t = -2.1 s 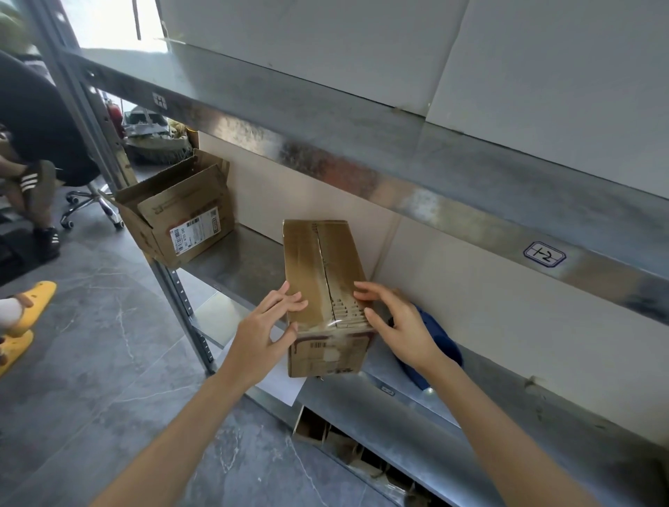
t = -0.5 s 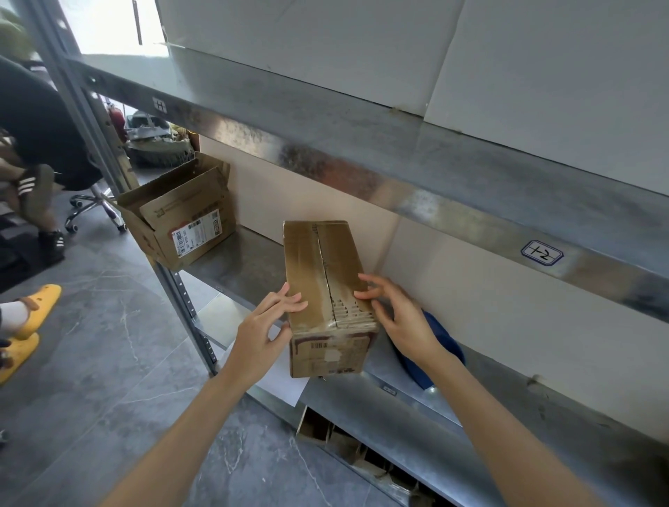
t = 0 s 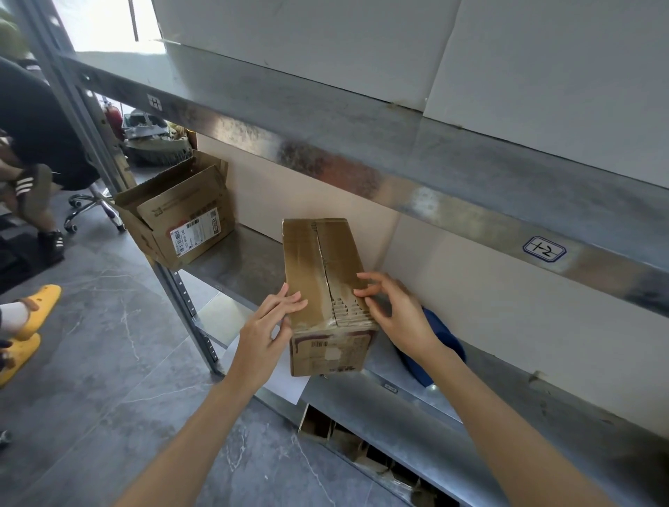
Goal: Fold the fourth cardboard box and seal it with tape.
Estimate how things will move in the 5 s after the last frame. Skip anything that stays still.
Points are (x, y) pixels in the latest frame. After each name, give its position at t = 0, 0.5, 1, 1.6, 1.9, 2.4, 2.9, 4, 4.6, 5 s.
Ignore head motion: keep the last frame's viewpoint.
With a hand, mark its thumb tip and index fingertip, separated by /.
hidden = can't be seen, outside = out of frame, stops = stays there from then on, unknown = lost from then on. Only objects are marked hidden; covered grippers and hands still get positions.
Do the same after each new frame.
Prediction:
cardboard box with maroon stripe and black lettering: (327, 297) (327, 297) (326, 296) (326, 295) (327, 298) (299, 289) (288, 278) (304, 271) stops
left hand: (286, 316)/(305, 301) (313, 321)/(307, 302) (324, 334)/(309, 298) (316, 313)/(311, 301) (327, 335)/(309, 300) (252, 305)/(242, 276) (237, 268)/(235, 245) (281, 244)/(279, 218) (281, 248)/(290, 228) (285, 250)/(288, 232)
right hand: (368, 300)/(360, 274) (343, 308)/(352, 270) (340, 333)/(345, 297) (333, 321)/(342, 302) (351, 334)/(347, 301) (290, 342)/(292, 301) (242, 294)/(259, 262) (338, 260)/(354, 238) (330, 262)/(336, 242) (330, 262)/(337, 244)

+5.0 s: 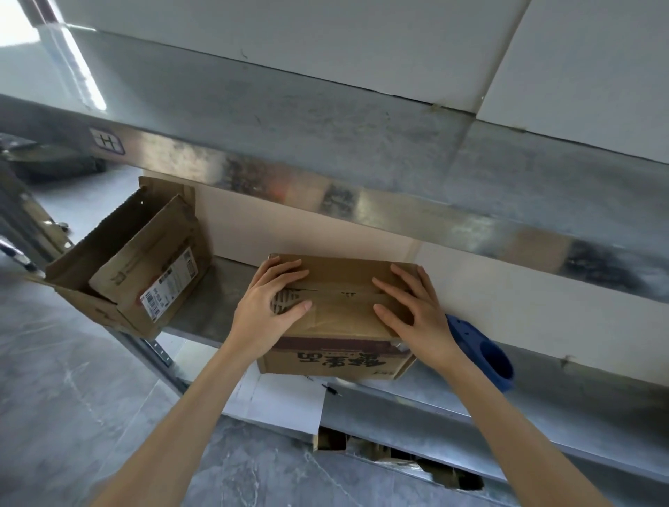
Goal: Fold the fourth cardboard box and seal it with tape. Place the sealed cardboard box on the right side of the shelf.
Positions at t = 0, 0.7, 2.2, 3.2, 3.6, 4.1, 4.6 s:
cardboard box with maroon stripe and black lettering: (338, 316) (348, 310) (541, 320) (620, 374) (607, 379) (612, 374) (612, 374)
left hand: (311, 299)/(307, 272) (300, 342)/(268, 280) (578, 351)/(548, 267) (660, 386)/(653, 325) outside/(654, 329) outside/(617, 345) (516, 387)/(456, 316)
right hand: (377, 307)/(373, 278) (393, 344)/(420, 282) outside outside outside outside (644, 368)/(641, 318)

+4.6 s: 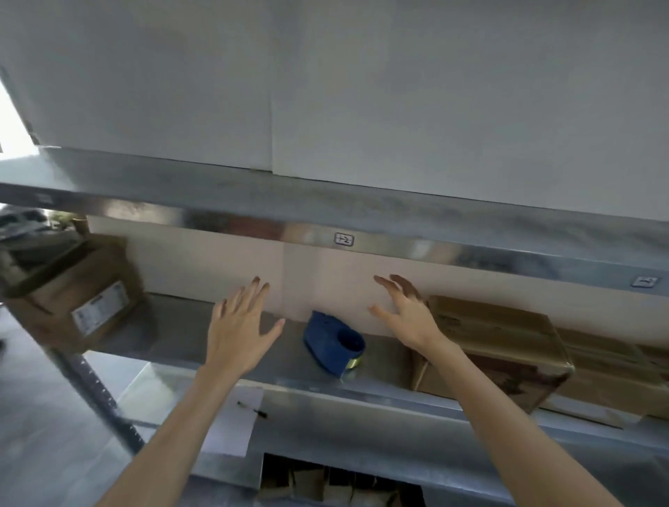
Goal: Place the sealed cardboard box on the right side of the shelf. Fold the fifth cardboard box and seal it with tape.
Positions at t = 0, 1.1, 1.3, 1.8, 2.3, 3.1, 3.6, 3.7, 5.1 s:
cardboard box with white shipping label: (75, 295) (75, 295) (75, 295) (101, 304) (147, 306) (231, 317) stops
left hand: (283, 317)/(265, 287) (39, 302)/(18, 283) (38, 303)/(24, 286) (40, 322)/(35, 297) (89, 308)/(89, 290) (192, 288)/(189, 276) (190, 296)/(187, 279) (188, 300)/(185, 281) (191, 302)/(190, 285)
right hand: (371, 302)/(377, 275) (100, 280)/(106, 255) (83, 279)/(87, 254) (110, 283)/(126, 254) (152, 295)/(160, 281) (247, 310)/(254, 305) (254, 295)/(257, 299) (257, 293)/(258, 293) (247, 310)/(257, 287)

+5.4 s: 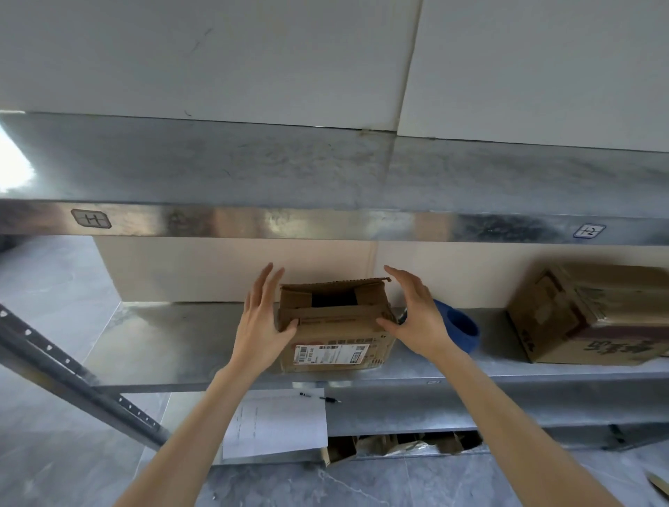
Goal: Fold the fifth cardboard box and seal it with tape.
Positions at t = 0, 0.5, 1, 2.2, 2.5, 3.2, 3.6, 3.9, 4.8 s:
cardboard box with white shipping label: (334, 326) (337, 327) (343, 328) (344, 328) (344, 335) stops
blue tape dispenser: (453, 328) (453, 328) (453, 328) (434, 335) (446, 318) (349, 308) (349, 308) (350, 307) (356, 322)
left hand: (296, 320)/(283, 270) (329, 315)/(319, 291) (338, 317)/(331, 298) (339, 318)/(331, 296) (340, 326)/(333, 301) (320, 332)/(310, 297) (323, 330)/(310, 297) (312, 321)/(305, 294) (294, 311)/(317, 302)
right hand: (379, 318)/(389, 269) (353, 303)/(364, 296) (372, 295)/(365, 283) (431, 345)/(430, 296) (441, 328)/(448, 276) (350, 308)/(331, 272) (348, 312)/(331, 288) (339, 311)/(329, 283) (352, 337)/(330, 307)

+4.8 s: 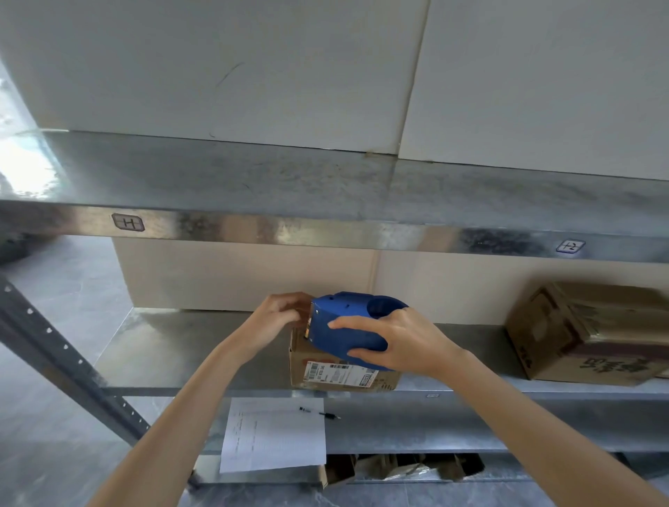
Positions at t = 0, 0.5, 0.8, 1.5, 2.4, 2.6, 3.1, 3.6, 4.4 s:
blue tape dispenser: (358, 329) (360, 333) (360, 325) (404, 318) (415, 328) stops
left hand: (299, 317)/(321, 309) (304, 317)/(321, 306) (298, 308)/(316, 303) (255, 304)/(258, 296) (298, 332)/(278, 317) (295, 335)/(277, 320) (284, 325)/(284, 330) (287, 340)/(286, 330) (336, 323)/(328, 305)
right hand: (353, 341)/(333, 312) (354, 346)/(334, 317) (352, 335)/(333, 307) (393, 326)/(377, 297) (400, 332)/(387, 311) (398, 328)/(385, 310) (395, 328)/(383, 309) stops

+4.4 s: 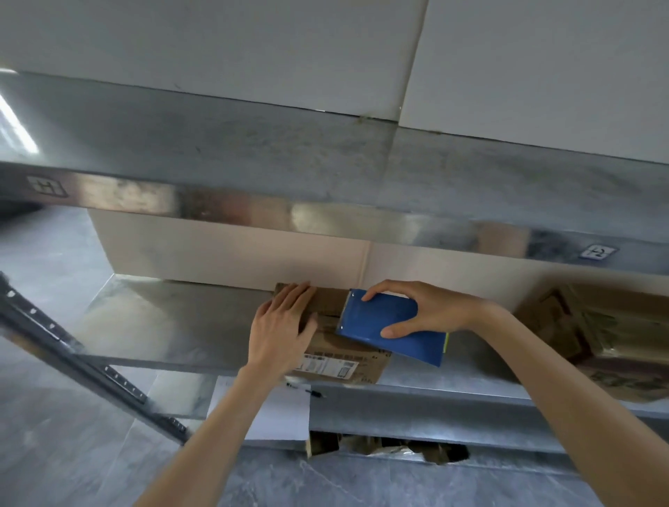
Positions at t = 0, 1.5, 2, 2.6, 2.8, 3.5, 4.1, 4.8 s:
blue tape dispenser: (392, 326) (471, 330) (442, 331) (419, 334) (419, 333) (424, 329) stops
left hand: (315, 312)/(311, 290) (317, 307)/(311, 290) (317, 305)/(312, 292) (320, 310)/(310, 293) (322, 311)/(311, 293) (325, 313)/(311, 290) (320, 329)/(325, 296) (326, 329)/(314, 290)
right hand: (378, 329)/(363, 299) (454, 333)/(433, 309) (418, 334)/(400, 309) (411, 343)/(405, 306) (404, 341)/(404, 307) (355, 307)/(355, 280) (347, 327)/(329, 304) (342, 327)/(338, 291)

